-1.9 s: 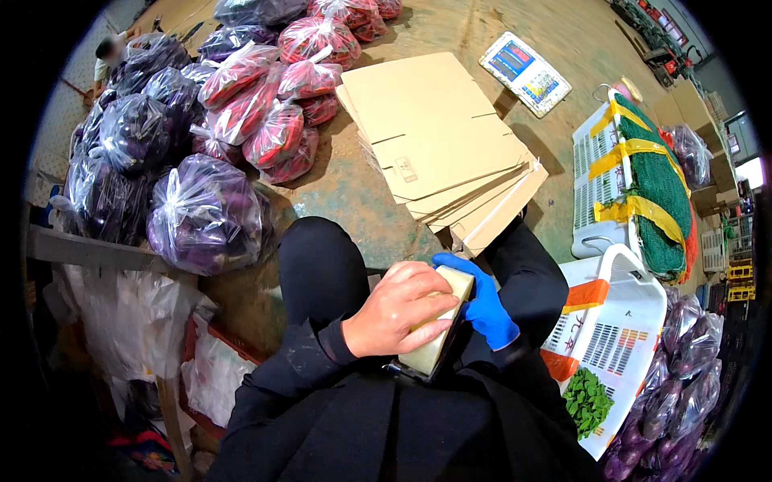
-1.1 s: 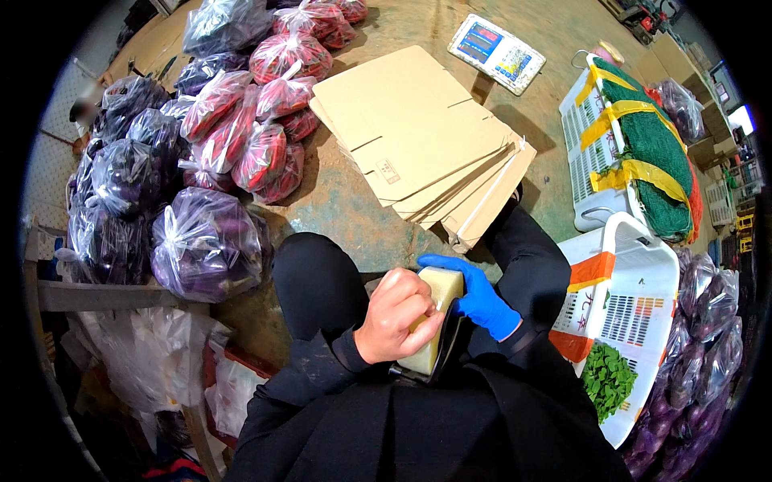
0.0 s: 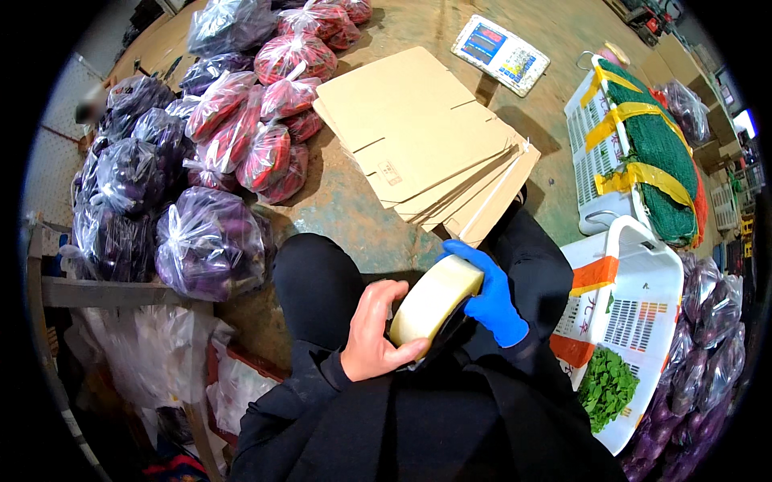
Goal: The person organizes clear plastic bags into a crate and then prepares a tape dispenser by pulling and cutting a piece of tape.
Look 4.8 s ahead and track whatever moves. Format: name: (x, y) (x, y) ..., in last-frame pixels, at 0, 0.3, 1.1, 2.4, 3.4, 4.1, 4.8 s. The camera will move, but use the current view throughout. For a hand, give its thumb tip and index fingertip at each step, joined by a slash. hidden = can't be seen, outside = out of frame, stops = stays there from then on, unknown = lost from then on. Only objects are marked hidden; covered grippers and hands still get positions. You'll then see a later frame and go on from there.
tape dispenser with roll of clear tape: (437, 304) (446, 285) (430, 287) (401, 323) (418, 327) (424, 290) (421, 289)
left hand: (426, 339)/(407, 289) (429, 317)/(415, 273) (417, 320)/(423, 282) (391, 286)/(400, 291) (409, 288)/(416, 271) (431, 305)/(418, 272) (429, 304)/(413, 277)
right hand: (460, 299)/(450, 249) (467, 290)/(478, 239) (475, 286)/(491, 234) (428, 362)/(420, 318) (435, 327)/(423, 311) (431, 319)/(430, 303) (421, 329)/(425, 311)

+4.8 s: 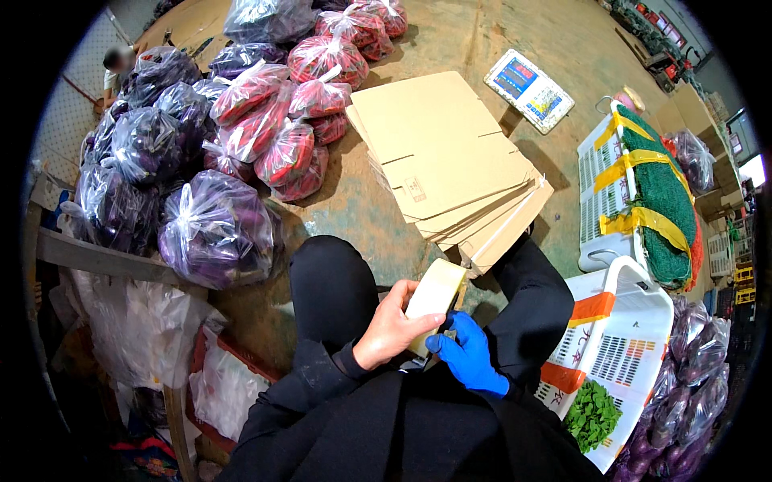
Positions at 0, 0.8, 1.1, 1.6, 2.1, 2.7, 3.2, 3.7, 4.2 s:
tape dispenser with roll of clear tape: (435, 304) (434, 308) (434, 310) (442, 346) (445, 357) stops
left hand: (444, 318)/(429, 292) (434, 320)/(426, 295) (425, 314)/(424, 293) (438, 333)/(446, 330) (432, 379)/(438, 336) (434, 380)/(434, 346) stops
right hand: (430, 342)/(434, 325) (426, 348)/(430, 326) (467, 325)/(470, 310) (469, 334)/(444, 310) (468, 337)/(451, 328) (461, 341)/(447, 331) stops

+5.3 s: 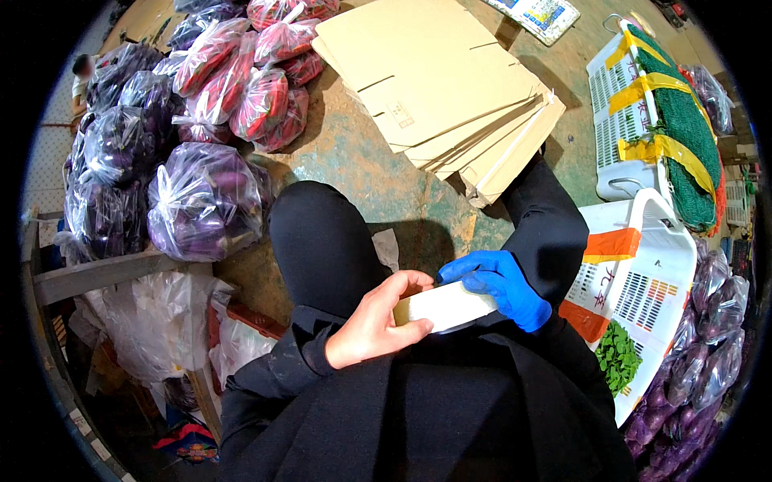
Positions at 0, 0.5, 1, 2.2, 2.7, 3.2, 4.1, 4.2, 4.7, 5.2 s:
left hand: (432, 327)/(430, 286) (436, 324)/(443, 287) (392, 286)/(406, 277) (450, 320)/(445, 293) (435, 327)/(443, 294) stops

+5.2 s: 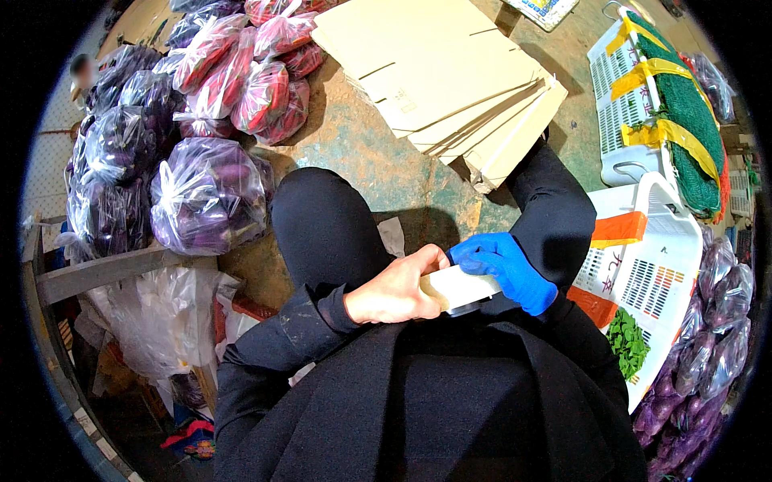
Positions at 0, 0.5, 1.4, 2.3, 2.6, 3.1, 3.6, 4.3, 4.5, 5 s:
tape dispenser with roll of clear tape: (456, 289) (455, 289) (455, 288) (449, 289) (448, 289) (446, 290) (426, 298) (427, 297) (428, 299) (430, 313)
left hand: (438, 310)/(447, 275) (435, 309)/(448, 274) (435, 310)/(449, 273) (431, 304)/(449, 272) (431, 302)/(449, 272) (432, 296)/(448, 271) (420, 299)/(429, 278) (417, 294)/(432, 277) (435, 290)/(434, 281) (417, 319)/(435, 297)

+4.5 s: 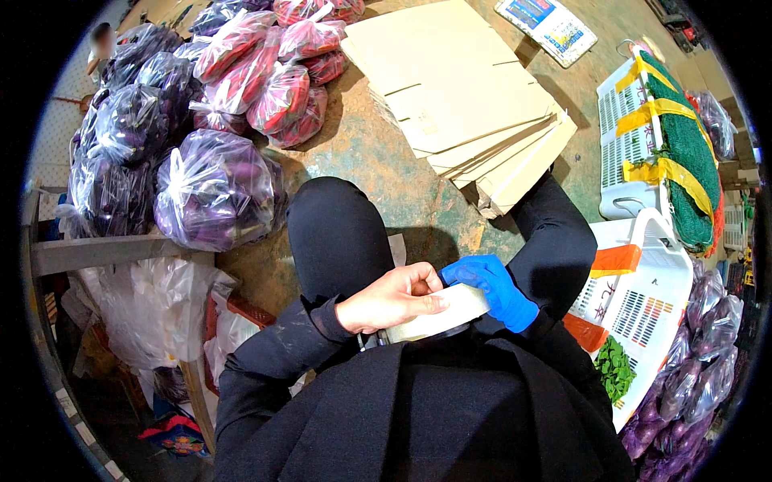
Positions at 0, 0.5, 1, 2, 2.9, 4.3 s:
tape dispenser with roll of clear tape: (435, 315) (437, 328) (439, 327) (438, 328) (441, 330) (469, 235)
left hand: (445, 306)/(443, 298) (425, 333)/(443, 312) (430, 319)/(443, 305) (417, 323)/(443, 307) (427, 320)/(450, 310) (459, 237)/(438, 201)
right hand: (458, 276)/(445, 278) (461, 293)/(449, 288) (460, 293)/(449, 290) (459, 292)/(448, 289) (467, 300)/(457, 293) (498, 245)/(488, 245)

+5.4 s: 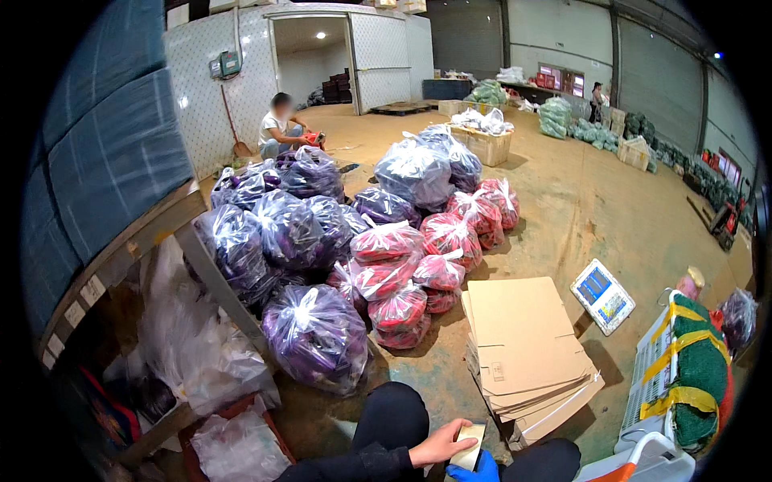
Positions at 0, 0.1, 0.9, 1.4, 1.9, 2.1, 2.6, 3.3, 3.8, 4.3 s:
tape dispenser with roll of clear tape: (467, 447) (472, 443) (469, 446) (471, 436) (458, 449) (461, 452) (463, 451) (469, 452) (458, 458) (456, 466)
left hand: (475, 440)/(471, 428) (478, 438)/(473, 426) (473, 437)/(471, 429) (469, 442)/(470, 424) (455, 455)/(458, 436) (459, 455)/(461, 437) (467, 445)/(464, 433) (464, 444)/(465, 431) (460, 457)/(458, 436) (463, 460)/(460, 443)
right hand: (452, 469)/(464, 452) (453, 468)/(465, 452) (453, 469)/(464, 450) (455, 466)/(466, 449) (444, 479)/(454, 462) (448, 478)/(457, 459) (453, 472)/(459, 453) (460, 471)/(466, 455) outside/(459, 471) outside/(456, 472)

